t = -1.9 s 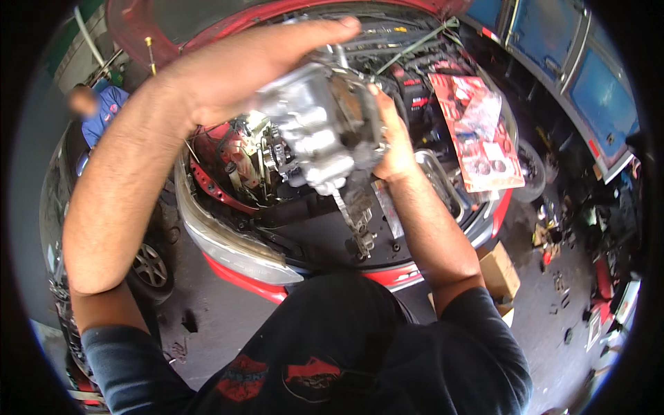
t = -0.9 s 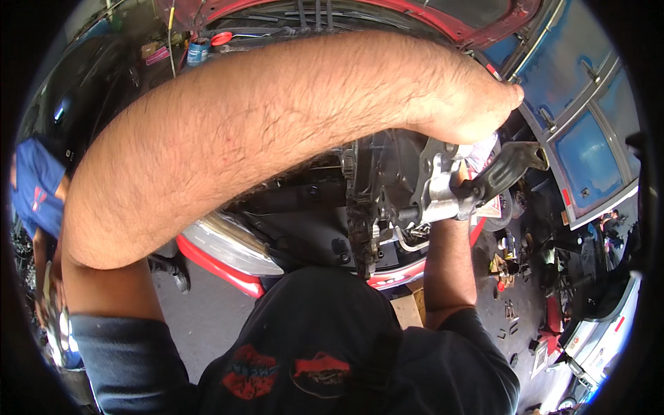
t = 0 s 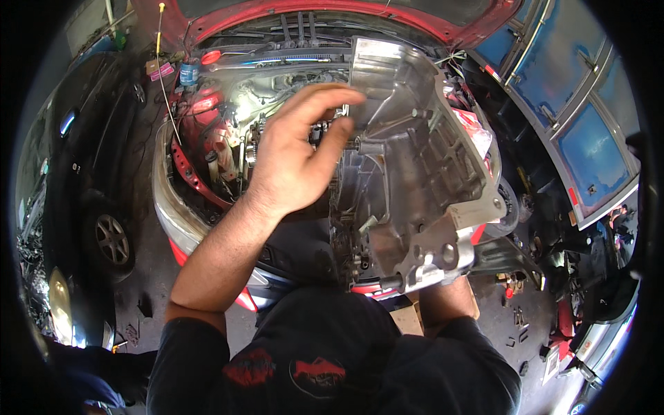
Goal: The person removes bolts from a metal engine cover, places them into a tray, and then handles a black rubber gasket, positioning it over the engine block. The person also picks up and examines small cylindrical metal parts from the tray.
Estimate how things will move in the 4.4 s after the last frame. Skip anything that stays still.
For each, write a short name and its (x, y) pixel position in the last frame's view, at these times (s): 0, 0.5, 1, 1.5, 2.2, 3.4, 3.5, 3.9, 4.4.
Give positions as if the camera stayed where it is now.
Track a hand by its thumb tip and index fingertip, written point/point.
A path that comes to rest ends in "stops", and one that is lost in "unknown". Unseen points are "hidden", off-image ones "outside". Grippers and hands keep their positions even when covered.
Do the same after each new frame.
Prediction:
left hand: (345, 124)/(356, 95) (334, 146)/(341, 138) (343, 142)/(348, 140) (343, 157)/(342, 141) (346, 155)/(346, 141) (334, 151)/(340, 146) (333, 150)/(338, 147) (334, 158)/(338, 149) (326, 154)/(334, 144)
right hand: (449, 248)/(432, 160) (451, 243)/(436, 162) (454, 238)/(438, 163) (452, 234)/(435, 165) (447, 225)/(428, 165) (453, 224)/(435, 177) (454, 225)/(435, 178) (454, 225)/(435, 183) (452, 223)/(431, 186)

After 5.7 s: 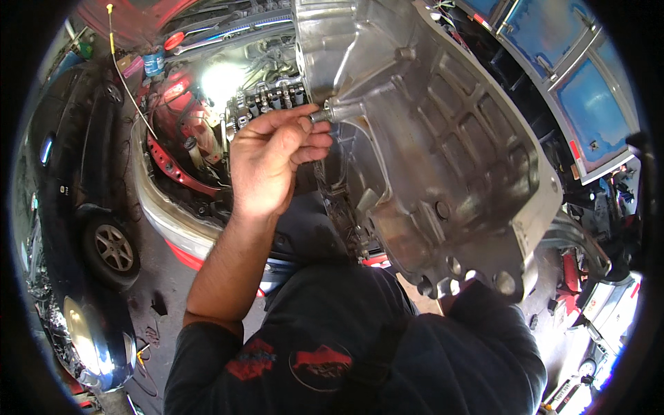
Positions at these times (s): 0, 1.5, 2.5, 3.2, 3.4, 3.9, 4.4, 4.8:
aluminium engine timing cover: (415, 140) (418, 211) (516, 216) (486, 187) (499, 202) (490, 264) (503, 124) (484, 152)
black engine mount bracket with stud: hidden hidden hidden hidden hidden (541, 179) (497, 192) (489, 187)
left hand: (296, 119)/(308, 108) outside/(562, 228) (523, 409)/(519, 238) (512, 372)/(508, 237) (516, 402)/(511, 250) outside/(502, 286) outside/(500, 288) outside/(496, 283)
right hand: (474, 196)/(440, 159) (388, 78)/(381, 79) (515, 208)/(498, 209) (454, 243)/(470, 222) (465, 234)/(472, 208) (397, 88)/(372, 87) (373, 88)/(359, 86) (376, 90)/(364, 84)

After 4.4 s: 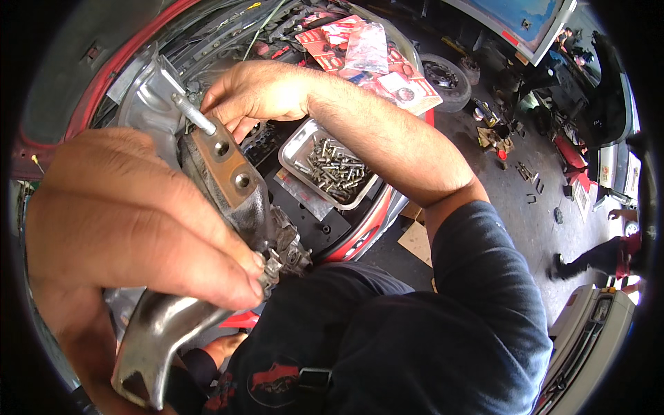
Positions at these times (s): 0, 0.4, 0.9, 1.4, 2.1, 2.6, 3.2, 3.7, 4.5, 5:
aluminium engine timing cover: (166, 140) (182, 170) (205, 212) (180, 186) (165, 202) (158, 215) (158, 213) (158, 220) (160, 226) (233, 207)
black engine mount bracket with stud: (230, 187) (242, 179) (235, 184) (239, 167) (225, 188) (220, 194) (218, 194) (214, 199) (210, 215) (195, 225)
long steel bolt: hidden hidden hidden hidden hidden hidden hidden hidden (304, 90) (364, 174)
long steel bolt: (272, 265) (274, 265) (265, 256) (264, 229) (257, 261) (247, 273) (244, 276) (237, 283) (228, 304) (194, 326)
left hand: (192, 409)/(238, 300) (204, 412)/(224, 297) (196, 363)/(188, 282) (98, 151)/(200, 125) (155, 105)/(166, 82) (158, 120)/(146, 105) (157, 120)/(144, 109) (151, 123)/(142, 106) (144, 144)/(121, 129) (127, 150)/(109, 139)
right hand: (202, 126)/(202, 127) (210, 124)/(207, 121) (194, 135)/(192, 130) (190, 131)/(189, 126) (184, 141)/(183, 138) (190, 135)/(189, 133) (202, 118)/(204, 120) (202, 133)/(195, 131) (326, 90)/(312, 89) (362, 174)/(365, 162)

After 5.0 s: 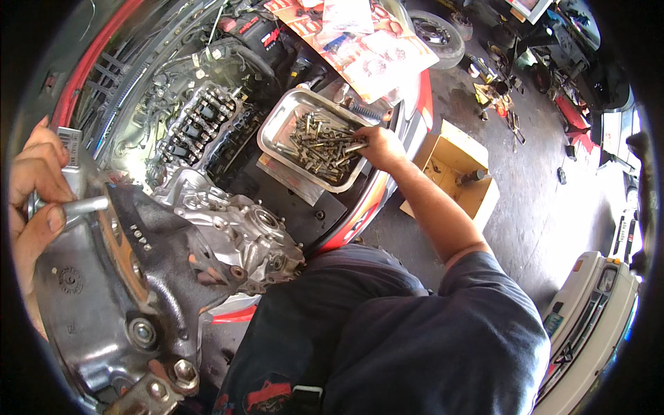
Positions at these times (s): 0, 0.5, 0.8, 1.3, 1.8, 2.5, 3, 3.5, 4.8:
aluminium engine timing cover: (197, 233) (205, 232) (207, 231) (205, 232) (198, 233) (117, 292) (104, 322) (124, 321) (176, 277)
black engine mount bracket with stud: (161, 265) (164, 262) (165, 258) (166, 259) (161, 256) (145, 264) (125, 283) (133, 289) (208, 234)
long steel bolt: (356, 147) (335, 120) (339, 169) (327, 144) (331, 140) (334, 119) (275, 336) (299, 339) (267, 176)
long steel bolt: (185, 373) (188, 386) (189, 387) (192, 388) (194, 386) (207, 368) (231, 340) (243, 340) (298, 294)
left hand: (68, 208)/(51, 201) (74, 208)/(58, 199) (76, 205)/(61, 193) (77, 203)/(63, 190) (75, 205)/(62, 189) (65, 205)/(54, 183) (85, 191)/(77, 179) (83, 198)/(72, 186) (84, 251)/(74, 238)
right hand: (354, 148)/(357, 134) (340, 127)/(343, 120) (347, 168)/(338, 165) (334, 150)/(328, 142) (331, 148)/(333, 142) (330, 137)/(328, 136) (257, 354)/(194, 322) (256, 353)/(216, 326) (256, 186)/(270, 190)

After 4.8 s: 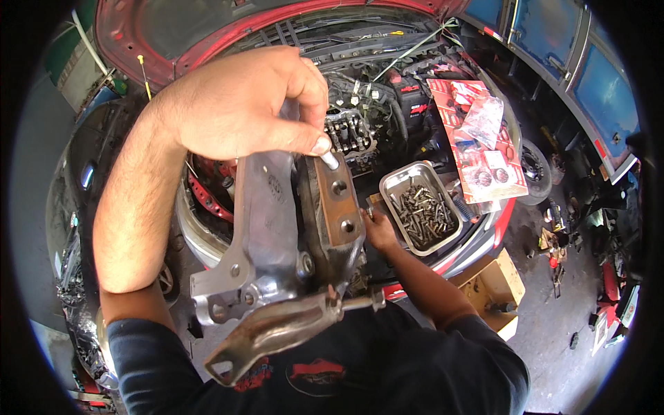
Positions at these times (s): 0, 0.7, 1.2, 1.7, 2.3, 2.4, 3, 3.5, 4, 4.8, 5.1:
aluminium engine timing cover: (285, 228) (288, 236) (307, 235) (322, 240) (327, 248) (306, 235) (305, 226) stops
black engine mount bracket with stud: (334, 218) (270, 250) (272, 242) (282, 248) (294, 252) (265, 236) (253, 236) stops
long steel bolt: (370, 212) hidden hidden hidden (411, 267) (407, 258) (326, 251) (252, 241) (252, 275) (241, 256) (243, 270)
long steel bolt: (363, 302) (276, 336) (245, 286) hidden hidden hidden (244, 260) (228, 246) (245, 261) (243, 279) (239, 276)
left hand: (315, 149)/(298, 133) (233, 196)/(228, 177) (225, 196)/(228, 188) (244, 217)/(245, 211) (248, 224)/(250, 217) (248, 223)/(251, 217) (229, 260)/(233, 240) (220, 253)/(231, 242) (239, 255)/(250, 253) (236, 270)/(251, 271) (235, 270)/(248, 271)
right hand: (360, 212)/(363, 223) (357, 256)/(344, 272) (386, 274)/(378, 295) (391, 265)/(390, 284) (400, 266)/(410, 284) (392, 260)/(403, 272) (244, 271)/(250, 257) (240, 245)/(251, 253) (252, 283)/(252, 263) (243, 246)/(246, 234) (244, 258)/(247, 246)

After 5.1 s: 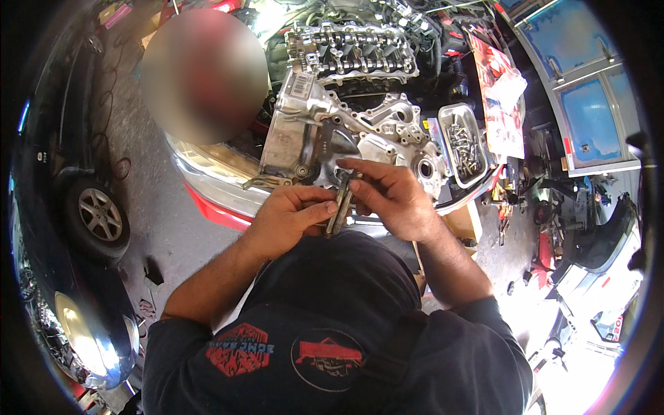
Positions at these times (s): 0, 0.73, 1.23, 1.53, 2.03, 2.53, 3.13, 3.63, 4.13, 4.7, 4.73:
black engine mount bracket with stud: (334, 148) (334, 148) (334, 148) (334, 148) (334, 148) (334, 148) (351, 154) (339, 153) (343, 160) (347, 253) (345, 255)
long steel bolt: (345, 202) (341, 202) (339, 195) (329, 219) (315, 251) (325, 238) (386, 194) (388, 178) (406, 180) (398, 193) (384, 189)
long steel bolt: (334, 211) (330, 210) (328, 200) (311, 206) (295, 238) (297, 231) (297, 147) (284, 136) (255, 140) (256, 223) (254, 224)
left hand: (332, 203)/(342, 202) (329, 204)/(337, 204) (325, 201)/(331, 197) (316, 217)/(317, 213) (300, 252)/(304, 246) (306, 247)/(309, 243) (323, 152)/(300, 150) (311, 154)/(290, 146) (300, 162)/(271, 163) (310, 244)/(268, 238) (309, 245)/(267, 240)
right hand: (355, 184)/(345, 166) (354, 190)/(338, 163) (356, 190)/(346, 175) (350, 225)/(347, 214) (326, 258)/(319, 254) (333, 252)/(327, 245) (389, 203)/(386, 205) (395, 182)/(391, 192) (401, 181)/(388, 175) (438, 211)/(402, 210) (424, 211)/(392, 210)

